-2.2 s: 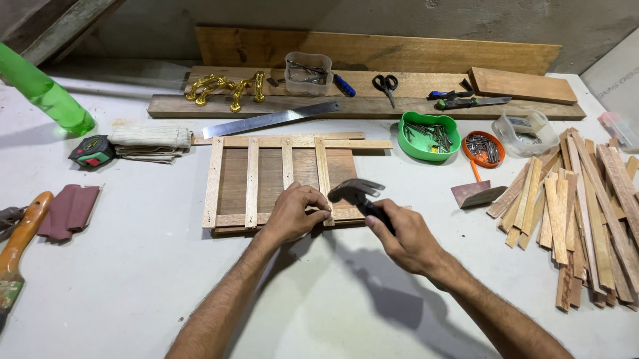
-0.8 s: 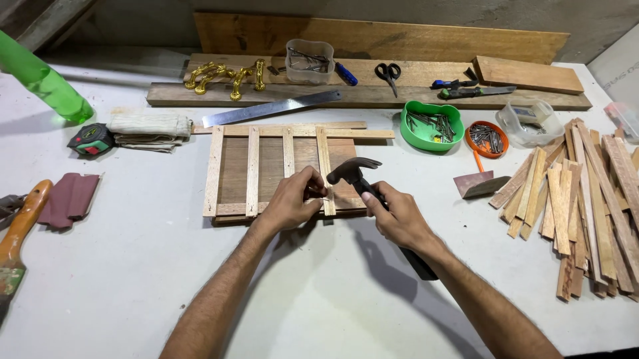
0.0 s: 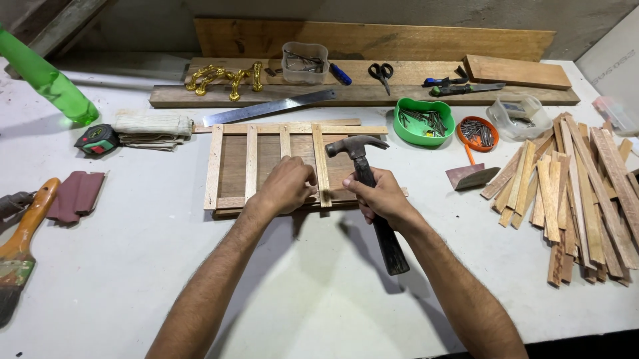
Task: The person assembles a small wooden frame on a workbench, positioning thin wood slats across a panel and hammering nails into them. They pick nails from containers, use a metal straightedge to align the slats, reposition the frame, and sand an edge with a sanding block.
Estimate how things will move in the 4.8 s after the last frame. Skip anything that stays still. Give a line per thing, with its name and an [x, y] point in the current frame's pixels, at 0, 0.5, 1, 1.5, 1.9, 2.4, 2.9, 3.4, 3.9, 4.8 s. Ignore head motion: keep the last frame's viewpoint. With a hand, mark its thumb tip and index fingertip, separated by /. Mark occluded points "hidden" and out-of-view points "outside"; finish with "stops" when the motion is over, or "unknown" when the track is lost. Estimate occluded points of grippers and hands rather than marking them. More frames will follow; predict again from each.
claw hammer with black handle: [373, 199] [373, 199] [372, 199] [376, 198] [390, 174] [390, 169] [386, 188] [365, 201] [363, 203] [367, 197]
small nail: hidden hidden hidden hidden [301, 141] [323, 191] [321, 196] stops
left hand: [313, 192]/[310, 187] [314, 192]/[306, 183] [315, 194]/[309, 183] [302, 181]/[300, 183] [303, 148]/[304, 139] [324, 194]/[322, 191] [324, 199]/[320, 195] stops
right hand: [346, 182]/[350, 187] [347, 181]/[351, 186] [348, 182]/[352, 187] [351, 180]/[357, 186] [360, 160]/[369, 168] [367, 168]/[378, 168] [365, 185]/[377, 194] [352, 202]/[361, 206] [354, 206]/[358, 208] [356, 199]/[357, 198]

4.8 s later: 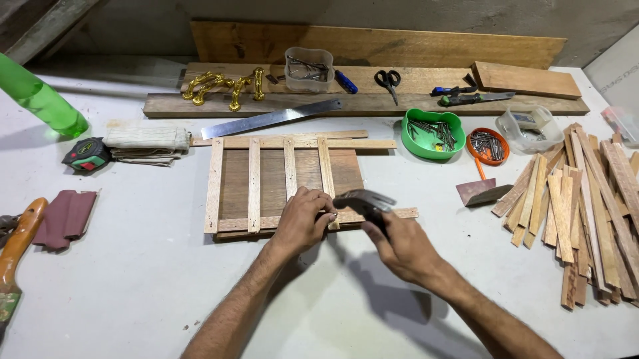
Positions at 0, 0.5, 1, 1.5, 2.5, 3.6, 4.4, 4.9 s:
claw hammer with black handle: [381, 221] [430, 216] [501, 272] [518, 292] stops
folded sandpaper with printed backing: [482, 192] [482, 192] [482, 192] [485, 202] [453, 173] [324, 196] [321, 169] [319, 192]
left hand: [334, 218]/[329, 214] [326, 216]/[329, 208] [472, 251]/[469, 215] [481, 218]/[466, 201] [439, 191]/[436, 164] [305, 203]/[319, 195] [305, 175]/[317, 166] [307, 206]/[314, 190]
right hand: [369, 222]/[369, 219] [412, 211]/[418, 219] [481, 260]/[489, 248] [500, 240]/[506, 236] [479, 178]/[488, 158] [337, 206]/[326, 191] [342, 187]/[324, 165] [333, 211]/[323, 189]

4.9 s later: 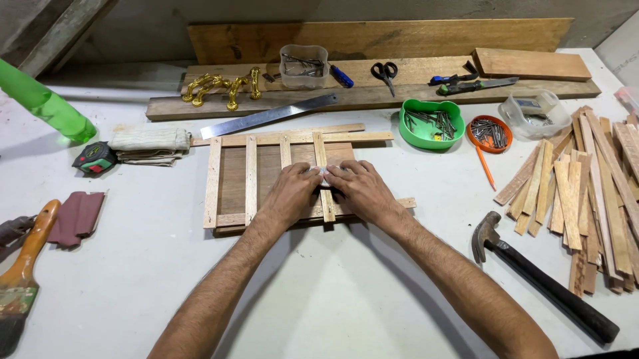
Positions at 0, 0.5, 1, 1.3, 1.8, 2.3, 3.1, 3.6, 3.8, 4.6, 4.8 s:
folded sandpaper with printed backing: [323, 177] [325, 175] [321, 152] [324, 167] [324, 183] [321, 156] [322, 184] [319, 157] [319, 156] [330, 173] [300, 158]
left hand: [312, 191]/[319, 176] [310, 189]/[318, 174] [308, 157]/[314, 151] [308, 177]/[317, 167] [312, 190]/[316, 184] [305, 160]/[312, 157] [309, 192]/[313, 189] [306, 166]/[310, 165] [307, 163]/[308, 162] [316, 173]/[312, 172] [283, 143]/[274, 149]
right hand: [339, 196]/[327, 174] [341, 193]/[326, 170] [341, 168]/[321, 146] [348, 182]/[324, 163] [339, 200]/[326, 177] [347, 168]/[322, 149] [337, 204]/[324, 182] [345, 172]/[323, 152] [346, 171]/[323, 150] [342, 181]/[328, 171] [312, 156]/[299, 154]

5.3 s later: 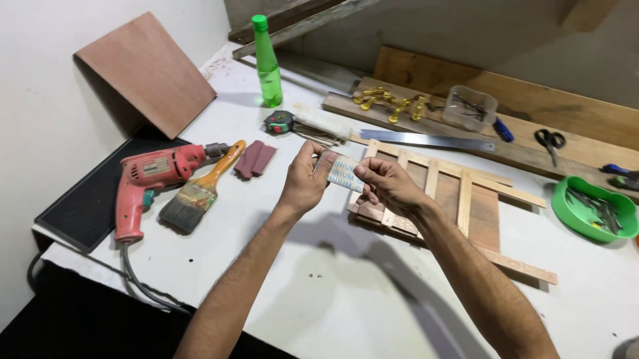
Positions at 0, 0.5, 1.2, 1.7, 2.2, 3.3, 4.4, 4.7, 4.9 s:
slatted wooden frame: [431, 194] [431, 194] [431, 194] [431, 194] [431, 194] [398, 196] [399, 190] stops
folded sandpaper with printed backing: [345, 174] [303, 163] [307, 161] stops
left hand: [334, 154]/[329, 158] [288, 156]/[280, 159] [305, 154]/[292, 147] [403, 167]/[393, 160] [449, 205]/[438, 191] [406, 198]/[390, 184] [451, 205]/[443, 189] [551, 249]/[548, 229] [631, 296]/[628, 273]
right hand: [361, 166]/[357, 177] [309, 151]/[314, 156] [324, 151]/[335, 142] [448, 170]/[455, 171] [507, 230]/[510, 233] [430, 211]/[443, 196] [496, 220]/[497, 207] [576, 266]/[581, 248] outside

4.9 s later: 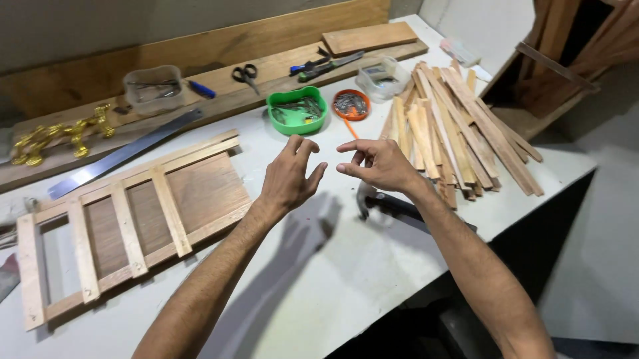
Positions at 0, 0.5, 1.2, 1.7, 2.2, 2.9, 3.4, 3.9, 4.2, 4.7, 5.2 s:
thin wooden slat: hidden hidden hidden hidden hidden [400, 130] [407, 136] [410, 134] [380, 125] [275, 122] [183, 164]
left hand: [325, 166]/[313, 152] [395, 157]/[388, 144] [400, 158]/[389, 136] [403, 151]/[399, 131] [406, 148]/[398, 130] [390, 141]/[383, 135] [395, 146]/[385, 136] [397, 144]/[388, 131] [390, 138]/[377, 126] [280, 137]/[266, 126] [185, 180]/[174, 172]
right hand: [340, 169]/[339, 151] [429, 152]/[431, 143] [428, 157]/[437, 144] [435, 151]/[442, 150] [410, 156]/[421, 161] [428, 155]/[428, 152] [419, 164]/[435, 153] [416, 165]/[422, 161] [395, 154]/[400, 151] [291, 154]/[297, 149] [191, 199]/[191, 171]

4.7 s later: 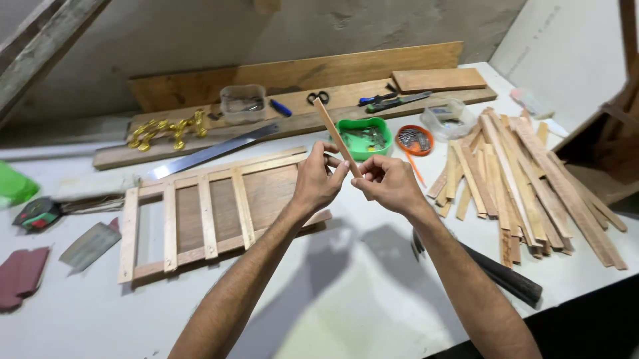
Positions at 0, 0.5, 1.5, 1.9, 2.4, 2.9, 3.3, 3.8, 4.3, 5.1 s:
thin wooden slat: [342, 148] [253, 171] [269, 205] stops
steel ruler: [214, 152] [214, 152] [214, 152] [214, 152] [214, 152] [214, 152] [214, 152] [214, 152] [228, 159] [268, 137]
left hand: [346, 163]/[334, 150] [254, 186]/[246, 177] [266, 223]/[260, 188] [267, 223]/[263, 188] [268, 224]/[265, 189] [271, 225]/[265, 188] [261, 208]/[255, 189] [208, 151]/[203, 146] [201, 158]/[203, 153] [211, 158]/[189, 142]
right hand: [354, 180]/[360, 177] [257, 204]/[262, 179] [272, 214]/[277, 205] [269, 206]/[278, 205] [272, 200]/[279, 202] [273, 200]/[280, 200] [280, 190]/[291, 191] [244, 141]/[244, 123] [247, 147]/[238, 133] [307, 141]/[302, 123]

